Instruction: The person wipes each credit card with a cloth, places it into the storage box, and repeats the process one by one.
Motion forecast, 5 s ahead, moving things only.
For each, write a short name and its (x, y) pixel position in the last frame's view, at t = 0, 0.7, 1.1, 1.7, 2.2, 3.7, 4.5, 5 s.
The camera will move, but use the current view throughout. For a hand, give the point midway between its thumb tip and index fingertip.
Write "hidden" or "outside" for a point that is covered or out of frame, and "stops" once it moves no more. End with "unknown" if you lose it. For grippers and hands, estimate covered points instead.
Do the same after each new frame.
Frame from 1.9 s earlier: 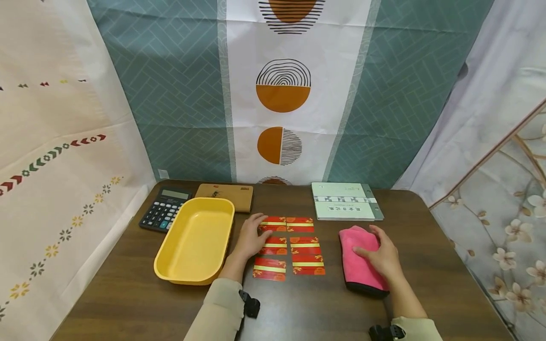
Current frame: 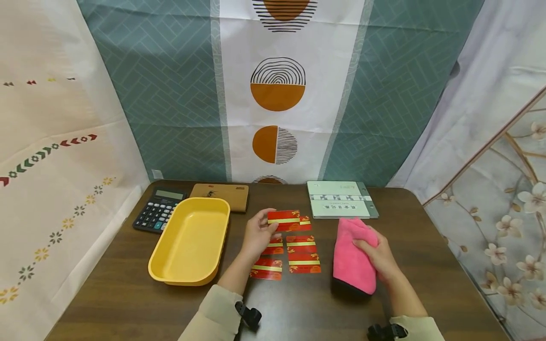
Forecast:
pink cloth: (354, 257) (328, 250) (314, 252) (317, 251) (327, 245) (339, 248) (332, 247) (314, 252)
red credit card: (283, 220) (301, 226) (296, 225) (309, 222) (303, 224) (297, 227) (297, 221) (303, 221)
left hand: (275, 217) (290, 222) (298, 224) (299, 223) (292, 222) (284, 220) (286, 223) (294, 226)
right hand: (351, 232) (323, 224) (302, 229) (307, 228) (321, 220) (335, 221) (326, 223) (302, 228)

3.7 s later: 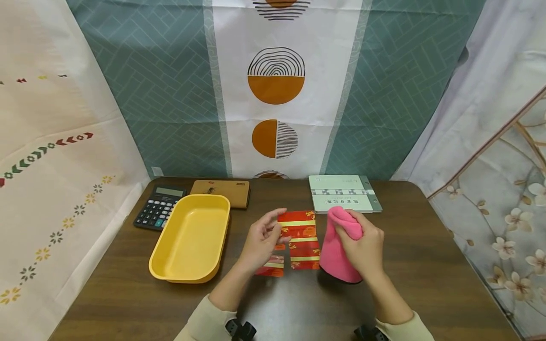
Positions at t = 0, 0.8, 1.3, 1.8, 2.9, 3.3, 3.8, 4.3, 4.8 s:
pink cloth: (340, 245) (333, 245) (315, 250) (310, 253) (327, 241) (311, 248) (335, 243) (340, 243) (340, 245)
red credit card: (297, 224) (297, 218) (303, 218) (311, 221) (301, 220) (308, 218) (282, 217) (244, 202) (215, 201)
left hand: (284, 218) (286, 221) (294, 224) (297, 227) (292, 223) (295, 224) (269, 218) (227, 201) (197, 198)
right hand: (337, 218) (327, 220) (302, 225) (296, 233) (319, 217) (303, 224) (331, 218) (339, 218) (339, 219)

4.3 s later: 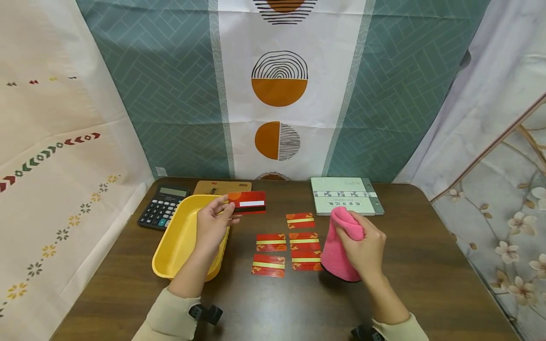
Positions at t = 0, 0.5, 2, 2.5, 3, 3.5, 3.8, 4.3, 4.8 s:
pink cloth: (341, 244) (341, 246) (343, 247) (344, 249) (346, 250) (352, 251) (352, 252) (352, 252) (348, 248)
red credit card: (247, 203) (218, 201) hidden (213, 223) stops
red credit card: (300, 221) (300, 221) (300, 221) (300, 221) (300, 221) (300, 221) (298, 221) (299, 223) (300, 207)
left hand: (229, 201) (200, 198) (232, 199) (265, 205) (284, 215) (291, 218) (293, 220) (294, 220) (294, 205)
right hand: (340, 219) (340, 220) (342, 220) (343, 221) (346, 223) (351, 224) (350, 224) (352, 225) (347, 221)

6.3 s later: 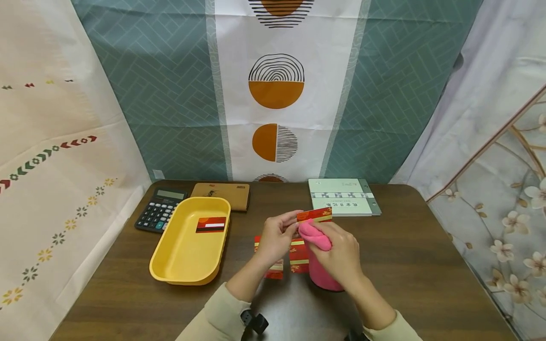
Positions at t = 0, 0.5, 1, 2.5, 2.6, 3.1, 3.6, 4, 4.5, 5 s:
pink cloth: (321, 254) (331, 240) (321, 245) (347, 238) (347, 238) (339, 241) (334, 240) (333, 239) (318, 243) (317, 248)
red credit card: (315, 218) (310, 216) (315, 211) (303, 223) (301, 219) (297, 215) (305, 220) (305, 219) (306, 217) (308, 214)
left hand: (301, 219) (297, 213) (299, 214) (287, 221) (285, 219) (281, 218) (288, 217) (288, 218) (297, 220) (290, 217)
right hand: (307, 232) (320, 216) (307, 220) (346, 212) (345, 212) (335, 216) (326, 214) (326, 212) (303, 220) (305, 225)

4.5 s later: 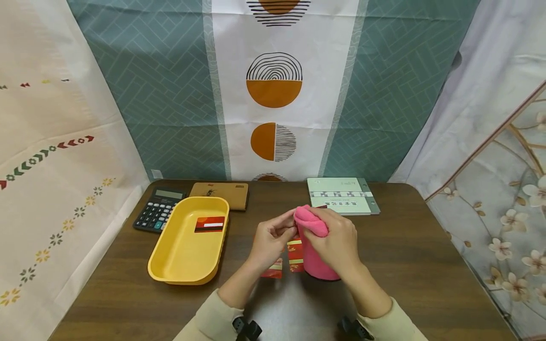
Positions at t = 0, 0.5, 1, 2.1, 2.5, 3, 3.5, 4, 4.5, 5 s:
pink cloth: (317, 242) (316, 247) (336, 241) (343, 243) (341, 245) (335, 246) (335, 246) (338, 246) (341, 248) (343, 248)
red credit card: (304, 216) (306, 214) (292, 218) (237, 204) (213, 201) (206, 215) (208, 224) (206, 230) stops
left hand: (296, 219) (288, 217) (273, 216) (218, 200) (196, 200) (189, 211) (192, 215) (211, 207) (251, 216) (262, 232)
right hand: (301, 219) (303, 224) (329, 216) (338, 217) (335, 219) (329, 220) (329, 221) (332, 221) (336, 222) (337, 223)

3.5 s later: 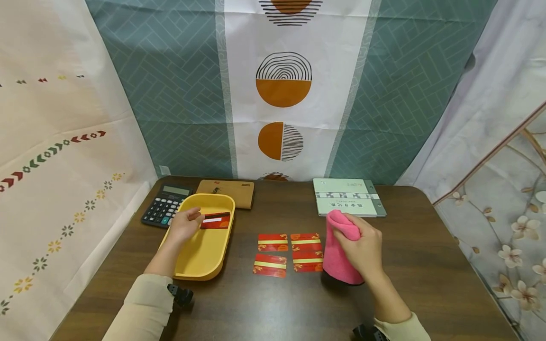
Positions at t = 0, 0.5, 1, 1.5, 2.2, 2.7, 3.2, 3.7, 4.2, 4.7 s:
red credit card: (273, 242) (273, 242) (273, 242) (273, 242) (274, 241) (273, 242) (272, 243) (277, 229) (278, 229) (279, 239)
left hand: (198, 212) (218, 204) (257, 214) (268, 231) (265, 238) (266, 239) (265, 237) (269, 232) (272, 232) (272, 236)

